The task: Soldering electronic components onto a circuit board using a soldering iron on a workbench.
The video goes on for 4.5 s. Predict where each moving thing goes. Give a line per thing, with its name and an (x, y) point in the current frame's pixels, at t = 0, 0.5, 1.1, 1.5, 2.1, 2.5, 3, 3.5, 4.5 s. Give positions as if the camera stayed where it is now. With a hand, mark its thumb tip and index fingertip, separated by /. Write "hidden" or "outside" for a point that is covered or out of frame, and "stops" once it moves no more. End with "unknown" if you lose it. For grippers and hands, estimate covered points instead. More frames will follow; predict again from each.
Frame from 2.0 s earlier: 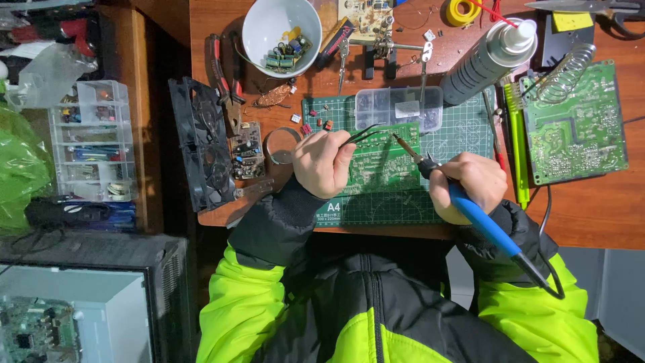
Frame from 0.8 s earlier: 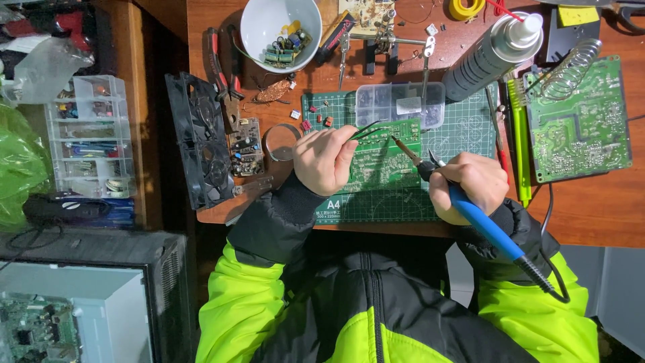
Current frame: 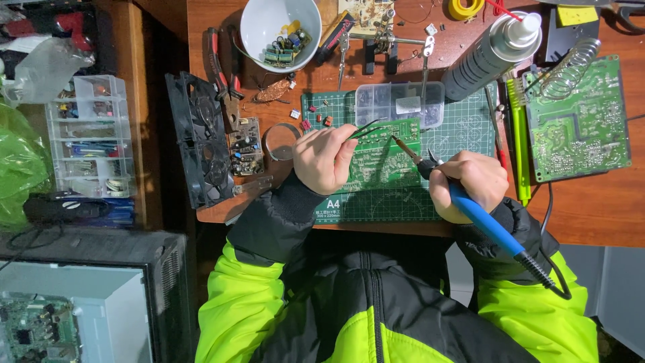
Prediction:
blue soldering iron: (469, 206) (470, 206) (470, 206) (470, 206) (463, 209) (457, 213) (449, 214) (460, 209) (461, 209)
right hand: (440, 169)/(438, 176) (442, 167)/(439, 176) (442, 166)/(439, 175) (442, 166)/(439, 173) (436, 172)/(433, 179) (431, 178)/(430, 183) (422, 180)/(424, 184) (435, 172)/(434, 181) (431, 172)/(431, 180)

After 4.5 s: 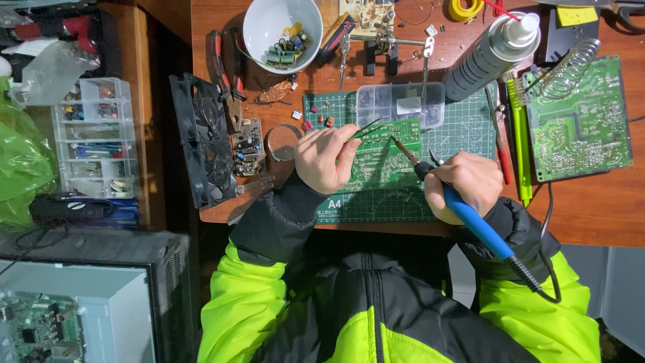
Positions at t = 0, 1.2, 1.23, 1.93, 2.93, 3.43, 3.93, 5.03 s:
blue soldering iron: (462, 208) (470, 206) (470, 206) (500, 225) (493, 222) (493, 220) (491, 217) (490, 215)
black tweezers: (363, 129) (363, 129) (363, 130) (387, 187) stops
left hand: (356, 142)/(359, 130) (356, 143)/(359, 129) (356, 143)/(360, 129) (375, 189)/(367, 196) (385, 198)/(379, 197) (387, 198)/(372, 204) (384, 196)/(373, 199) (384, 201)/(376, 198)
right hand: (432, 171)/(431, 179) (444, 167)/(444, 180) (445, 166)/(445, 179) (475, 195)/(464, 196) (464, 187)/(456, 192) (464, 184)/(457, 190) (461, 180)/(454, 187) (461, 179)/(455, 186)

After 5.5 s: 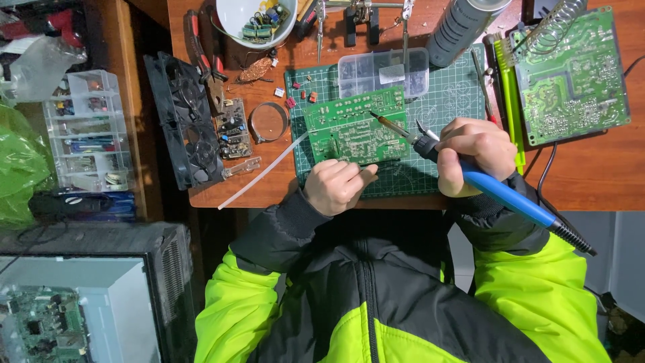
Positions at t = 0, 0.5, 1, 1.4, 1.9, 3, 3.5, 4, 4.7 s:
blue soldering iron: (478, 180) (477, 180) (478, 179) (477, 179) (480, 179) (485, 158) (484, 159) (483, 162) (467, 170)
black tweezers: (379, 163) (379, 164) (379, 163) (378, 164) (372, 162) (357, 113) stops
left hand: (374, 177)/(368, 173) (371, 177)/(365, 175) (371, 174)/(364, 173) (371, 176)/(364, 176) (358, 164)/(360, 160) (356, 123)/(353, 114) (356, 121)/(353, 112) (355, 123)/(352, 114) (350, 120)/(355, 109)
right hand: (446, 144)/(442, 153) (446, 144)/(442, 153) (447, 146)/(441, 153) (447, 146)/(441, 153) (452, 143)/(447, 150) (453, 122)/(455, 131) (452, 122)/(454, 132) (447, 124)/(454, 140) (433, 134)/(433, 144)

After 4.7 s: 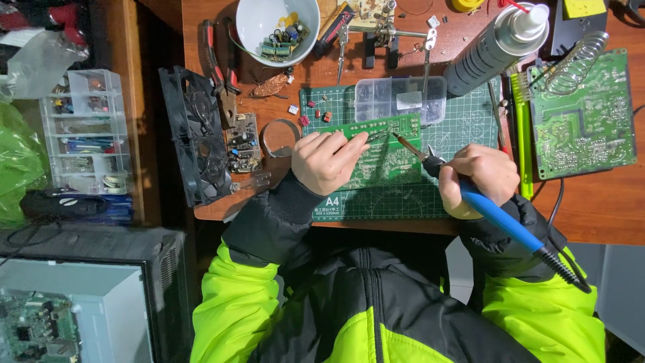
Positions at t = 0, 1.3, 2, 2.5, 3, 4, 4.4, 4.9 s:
blue soldering iron: (481, 204) (463, 209) (463, 209) (459, 209) (454, 212) (458, 217) (457, 212) (456, 212)
right hand: (449, 164)/(447, 173) (435, 175)/(434, 178) (435, 175)/(435, 178) (434, 176)/(434, 178) (427, 178)/(428, 180) stops

